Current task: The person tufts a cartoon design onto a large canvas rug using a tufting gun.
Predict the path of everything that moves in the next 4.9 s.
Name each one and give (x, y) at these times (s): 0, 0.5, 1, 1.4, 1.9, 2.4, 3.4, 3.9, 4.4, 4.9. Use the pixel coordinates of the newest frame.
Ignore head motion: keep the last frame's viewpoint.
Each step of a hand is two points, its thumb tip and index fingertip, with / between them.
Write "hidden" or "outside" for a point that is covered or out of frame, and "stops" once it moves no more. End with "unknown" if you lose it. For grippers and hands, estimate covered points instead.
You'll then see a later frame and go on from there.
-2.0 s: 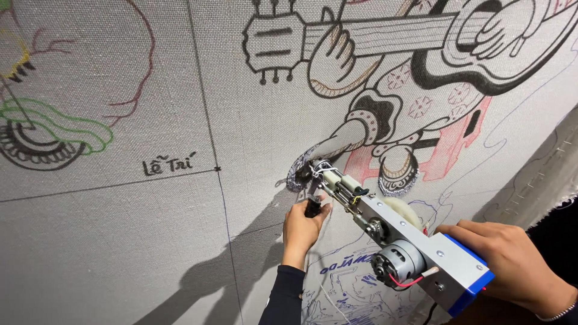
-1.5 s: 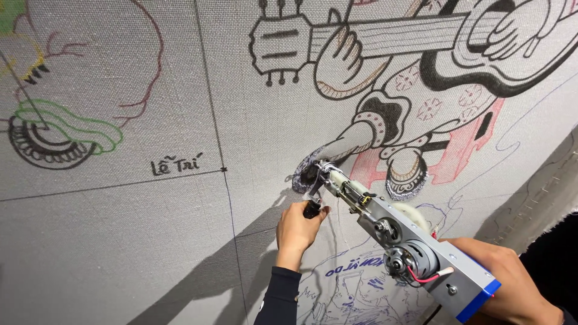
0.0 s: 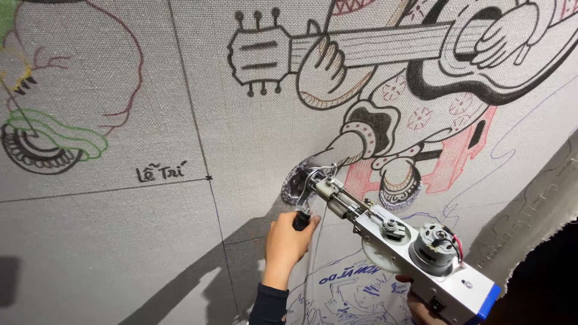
silver and blue tufting gun: (394, 242) (459, 274) (488, 268) (480, 263) (481, 261) (479, 262) (460, 258) (461, 256) (450, 248) (450, 242)
white yarn strand: (313, 257) (401, 307) (451, 322) (478, 303) (478, 303) (478, 303) (419, 320) outside outside outside
left hand: (320, 217)/(312, 224) (379, 252)/(381, 245) (408, 249)/(409, 248) (351, 197)/(353, 195) (340, 183)/(343, 183) (385, 255)/(383, 230) (382, 253)/(380, 254) (382, 253)/(383, 253) (377, 246)/(380, 247) (378, 250)/(377, 251)

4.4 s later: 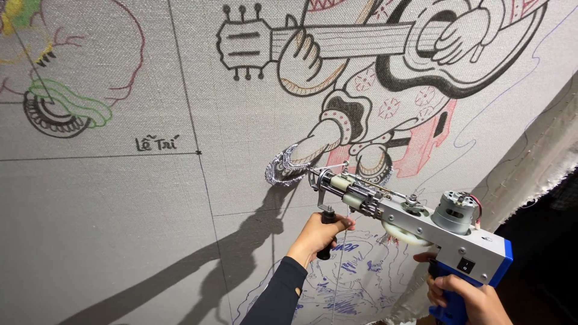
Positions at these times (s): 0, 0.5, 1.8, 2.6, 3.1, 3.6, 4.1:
silver and blue tufting gun: (409, 222) (408, 216) (360, 220) (354, 213) (348, 212) (346, 211) (353, 206)
white yarn strand: (340, 264) (335, 266) (297, 247) (281, 233) (269, 228) (275, 214) (270, 209)
left hand: (348, 221)/(352, 223) (349, 225)/(349, 227) (321, 192)/(314, 198) (311, 194)/(307, 199) (305, 191)/(302, 192) (301, 193)/(295, 196) (301, 192)/(295, 198)
right hand: (441, 279)/(425, 262) (439, 278)/(419, 256) (418, 241)/(394, 204) (403, 248)/(391, 212) (398, 253)/(384, 213) (392, 251)/(384, 217) (400, 253)/(394, 224)

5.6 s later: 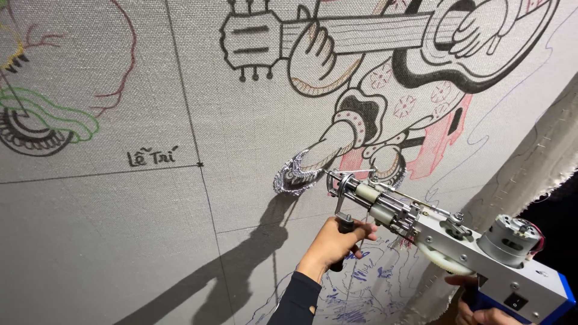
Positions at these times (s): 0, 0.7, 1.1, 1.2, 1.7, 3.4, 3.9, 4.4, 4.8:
silver and blue tufting gun: (447, 244) (427, 234) (425, 235) (424, 233) (382, 229) (372, 220) (429, 255) (406, 259) (310, 260)
white yarn strand: (352, 275) (348, 287) (351, 286) (351, 284) (325, 267) (308, 245) (356, 282) (336, 304) (293, 309)
left hand: (369, 229)/(373, 230) (360, 232)/(364, 232) (365, 227)/(363, 232) (364, 226)/(362, 231) (335, 207)/(331, 207) (313, 209)/(306, 213) (358, 235)/(362, 235) (337, 253)/(336, 252) (268, 265)/(268, 270)
right hand: outside/(514, 301) (467, 299)/(455, 268) (478, 308)/(471, 299) (483, 305)/(472, 295) (452, 276)/(432, 228) (426, 282)/(415, 255) outside/(464, 290) unknown

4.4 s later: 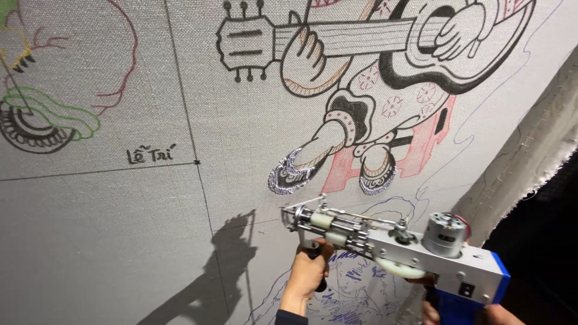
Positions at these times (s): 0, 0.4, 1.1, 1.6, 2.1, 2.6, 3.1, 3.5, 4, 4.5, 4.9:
silver and blue tufting gun: (399, 253) (307, 256) (300, 264) (321, 255) (316, 234) (263, 253) (290, 254) (346, 230) (389, 232) (409, 242) (399, 234)
white yarn strand: (332, 293) (290, 300) (290, 300) (290, 300) (329, 294) (444, 233) (265, 305) (292, 291) (319, 287) (333, 280) (328, 282)
left hand: (333, 249)/(332, 247) (265, 262)/(265, 266) (261, 267)/(260, 269) (274, 257)/(275, 263) (269, 251)/(273, 253) (228, 264)/(228, 265) (248, 261)/(248, 264) (285, 240)/(292, 242) (324, 241)/(328, 245) (348, 237)/(332, 241) (351, 223)/(333, 214)

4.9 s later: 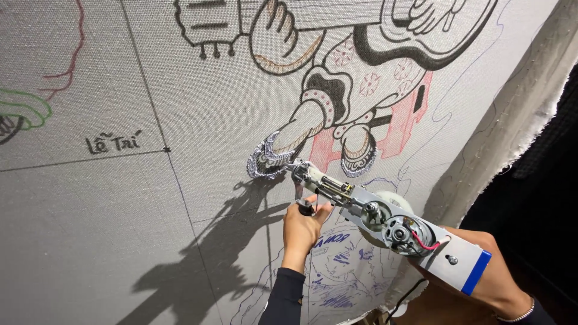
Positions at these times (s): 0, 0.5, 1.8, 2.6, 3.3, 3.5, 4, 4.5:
silver and blue tufting gun: (377, 215) (380, 210) (359, 202) (353, 198) (348, 193) (351, 196) (408, 223) (419, 227)
white yarn strand: (311, 266) (314, 257) (304, 231) (291, 237) (286, 237) (303, 218) (328, 252) (340, 254)
left hand: (331, 207)/(314, 200) (334, 202)/(315, 195) (295, 187)/(297, 184) (309, 186)/(293, 188) (300, 188)/(284, 191) (300, 191)/(282, 194) (336, 203)/(335, 209) (348, 207)/(343, 212)
right hand: (427, 267)/(422, 236) (430, 263)/(425, 232) (413, 234)/(398, 194) (408, 232)/(399, 200) (403, 230)/(395, 204) (403, 240)/(397, 211) (461, 264)/(452, 247) (446, 272)/(428, 258)

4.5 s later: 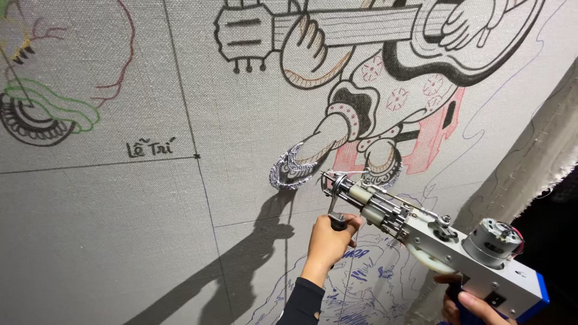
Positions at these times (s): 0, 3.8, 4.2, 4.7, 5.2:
silver and blue tufting gun: (435, 245) (356, 256) (296, 240) (272, 264) (288, 267)
left hand: (360, 219)/(356, 223) (298, 266)/(294, 267) (251, 264)/(245, 266) (225, 273)/(228, 276) (237, 264)/(241, 275)
right hand: (464, 295)/(445, 278) (400, 284)/(383, 271) (381, 166)/(350, 166) (301, 155)/(300, 155) (295, 150)/(297, 152)

